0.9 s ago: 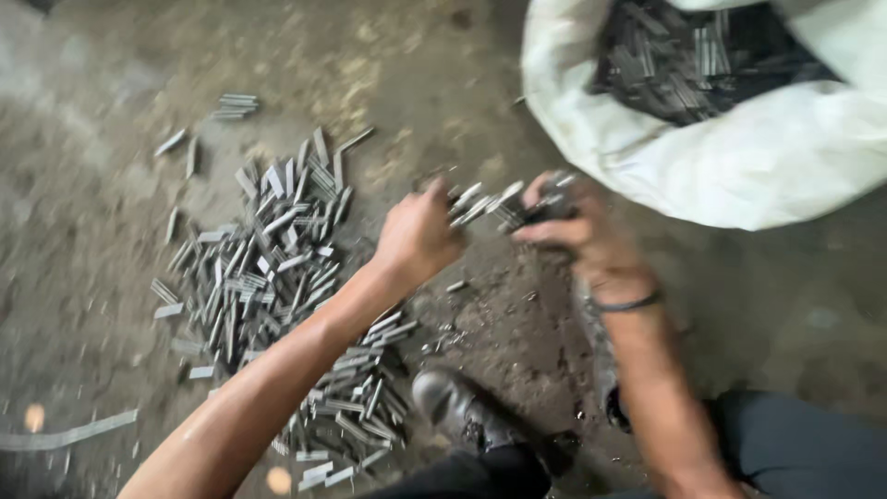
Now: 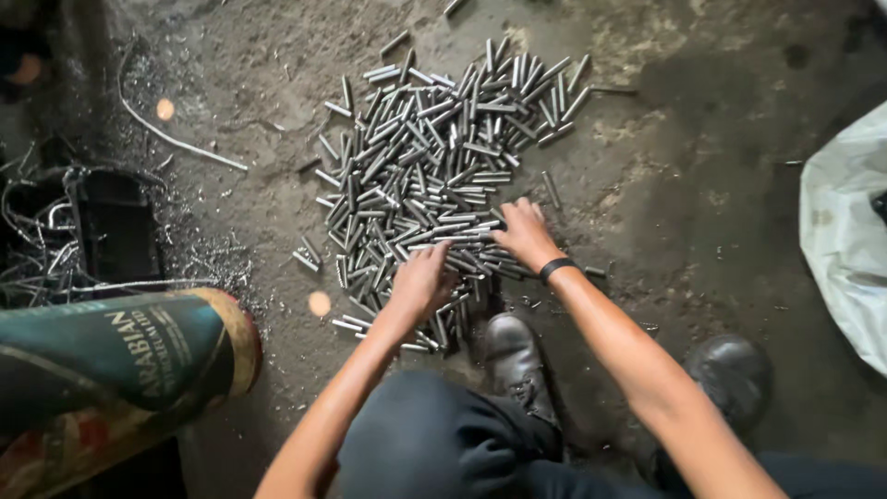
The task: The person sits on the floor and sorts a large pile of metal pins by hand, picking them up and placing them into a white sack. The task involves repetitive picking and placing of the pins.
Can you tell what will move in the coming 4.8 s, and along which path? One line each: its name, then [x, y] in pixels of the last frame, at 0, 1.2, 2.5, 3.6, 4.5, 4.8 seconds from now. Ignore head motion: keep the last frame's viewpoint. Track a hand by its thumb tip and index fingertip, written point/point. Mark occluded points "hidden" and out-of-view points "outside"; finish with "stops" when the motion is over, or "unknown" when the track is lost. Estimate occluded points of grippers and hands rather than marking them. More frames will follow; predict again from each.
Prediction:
bunch of metal pins: hidden [549, 202] [535, 226] [519, 266] [524, 258] [516, 265]
bunch of metal pins: hidden [448, 214] [467, 226] [461, 252] [425, 324] [432, 327]
left hand: [453, 278]/[447, 240] [459, 216]/[451, 201] [479, 222]/[475, 224] [475, 253]/[468, 244] [418, 301]/[422, 311] [428, 305]/[431, 313]
right hand: [493, 231]/[503, 212] [540, 206]/[561, 198] [513, 233]/[524, 239] [501, 283]/[504, 276] [510, 259]/[511, 262] [505, 285]/[508, 271]

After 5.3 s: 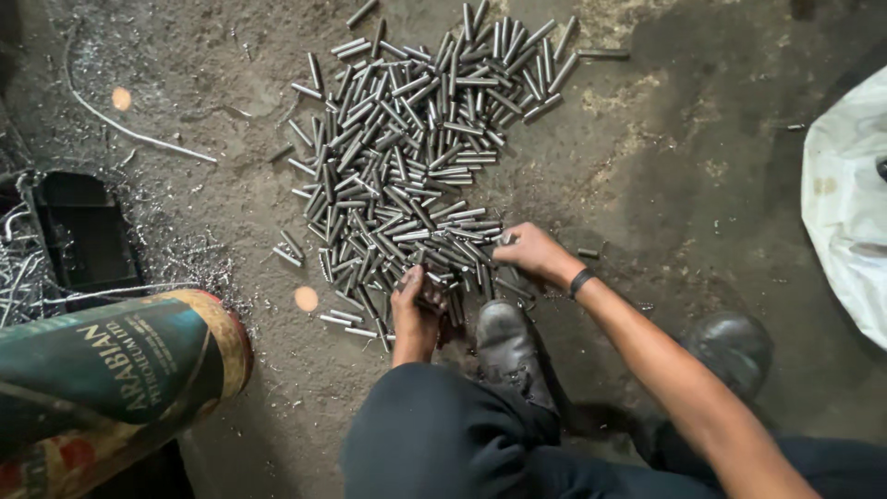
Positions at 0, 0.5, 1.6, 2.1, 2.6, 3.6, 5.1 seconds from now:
bunch of metal pins: hidden hidden hidden hidden hidden [518, 234] [522, 263]
left hand: [417, 272]/[423, 273] [431, 263]/[435, 261] [516, 127]/[509, 89] [394, 146]/[358, 117] [496, 187]/[469, 158] [490, 205]/[508, 203] [503, 225]/[509, 228]
right hand: [495, 254]/[502, 248] [516, 236]/[511, 226] [856, 162]/[879, 134] [389, 119]/[364, 82] [495, 192]/[466, 168] [599, 189]/[593, 180] [581, 124]/[568, 91]

